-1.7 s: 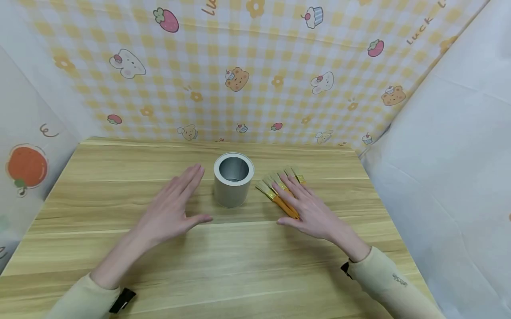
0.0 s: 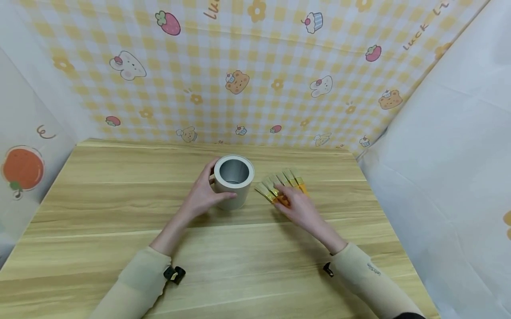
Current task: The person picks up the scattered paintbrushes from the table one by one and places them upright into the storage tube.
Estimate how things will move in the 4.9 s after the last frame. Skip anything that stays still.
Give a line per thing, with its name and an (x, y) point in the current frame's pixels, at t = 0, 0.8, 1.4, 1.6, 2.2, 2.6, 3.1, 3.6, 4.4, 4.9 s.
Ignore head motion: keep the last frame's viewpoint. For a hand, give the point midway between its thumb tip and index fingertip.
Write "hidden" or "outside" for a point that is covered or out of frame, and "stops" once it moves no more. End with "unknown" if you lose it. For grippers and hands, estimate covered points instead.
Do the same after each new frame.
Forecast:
white cylindrical storage cup: (233, 183) (230, 189) (228, 197) (227, 200) (228, 204) (230, 208) stops
orange-handled paintbrush: (272, 199) (270, 200) (271, 205) (270, 205) (282, 173) (272, 154) (244, 167) (235, 182) (232, 201) (232, 201)
left hand: (226, 177) (222, 184) (220, 191) (220, 193) (220, 199) (223, 203) stops
right hand: (271, 195) (271, 201) (271, 207) (271, 207) (279, 172) (268, 157) (241, 168) (232, 181) (252, 173) (269, 173)

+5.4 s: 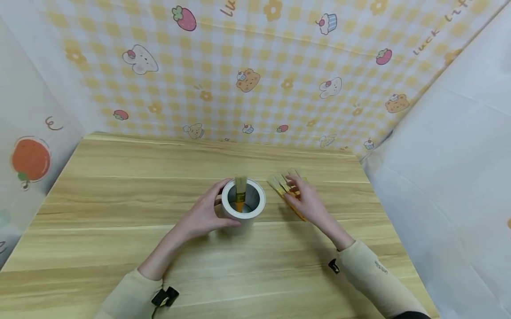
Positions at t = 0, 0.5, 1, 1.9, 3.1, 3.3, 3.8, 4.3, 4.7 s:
orange-handled paintbrush: (286, 198) (286, 198) (279, 194) (280, 193) (269, 161) (262, 167) (253, 178) (250, 187) (246, 197)
right hand: (282, 186) (282, 194) (280, 196) (280, 192) (269, 160) (262, 166) (256, 179) (251, 186) (250, 187)

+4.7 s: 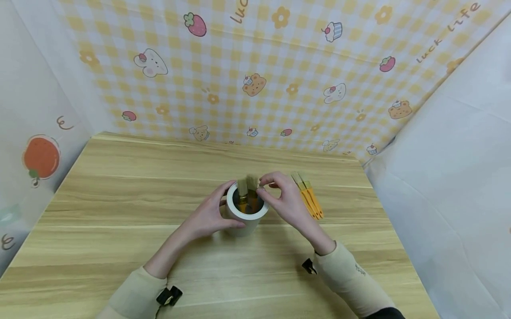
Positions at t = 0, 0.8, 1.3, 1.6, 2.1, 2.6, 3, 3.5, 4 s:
orange-handled paintbrush: (292, 196) (292, 196) (292, 196) (292, 196) (292, 196) (291, 197) (288, 198) (288, 192) (288, 169)
right hand: (256, 189) (278, 177) (285, 185) (288, 189) (290, 193) (289, 191) (287, 194) (288, 188) (289, 164)

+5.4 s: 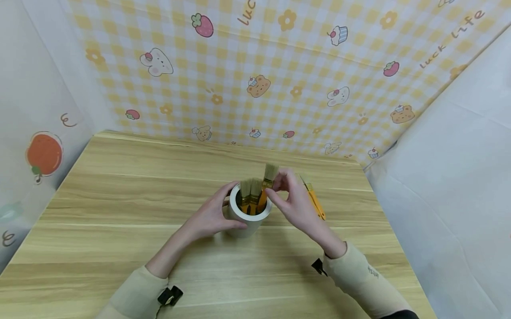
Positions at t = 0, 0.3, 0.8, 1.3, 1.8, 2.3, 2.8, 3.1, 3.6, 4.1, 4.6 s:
orange-handled paintbrush: (266, 188) (263, 192) (257, 200) stops
orange-handled paintbrush: (301, 198) (301, 198) (301, 198) (301, 198) (301, 198) (301, 198) (301, 198) (301, 197) (299, 199) (300, 196) (299, 178)
right hand: (267, 186) (265, 191) (265, 186) (281, 175) (293, 178) (299, 187) (298, 193) (299, 194) (298, 198) (298, 196) (296, 176)

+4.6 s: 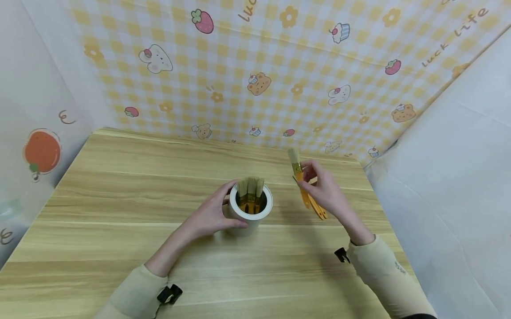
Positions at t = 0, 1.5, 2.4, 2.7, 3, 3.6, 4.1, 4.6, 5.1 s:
orange-handled paintbrush: (299, 177) (259, 186) (248, 202) stops
orange-handled paintbrush: (314, 205) (314, 205) (314, 205) (314, 205) (314, 205) (314, 205) (314, 205) (302, 194) (302, 194)
right hand: (296, 175) (260, 188) (265, 191) (275, 183) (289, 182) (302, 183) (303, 187) (305, 188) (303, 192)

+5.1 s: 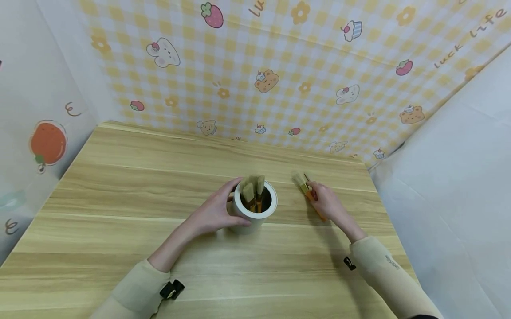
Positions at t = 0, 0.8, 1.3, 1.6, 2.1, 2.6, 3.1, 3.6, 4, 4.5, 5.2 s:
orange-handled paintbrush: (310, 195) (305, 173) (304, 157) (289, 164) (274, 179) (262, 196) stops
right hand: (307, 192) (303, 169) (302, 156) (289, 164) (274, 181) (269, 189) (281, 185) (297, 188) (310, 186) (319, 188) (318, 191)

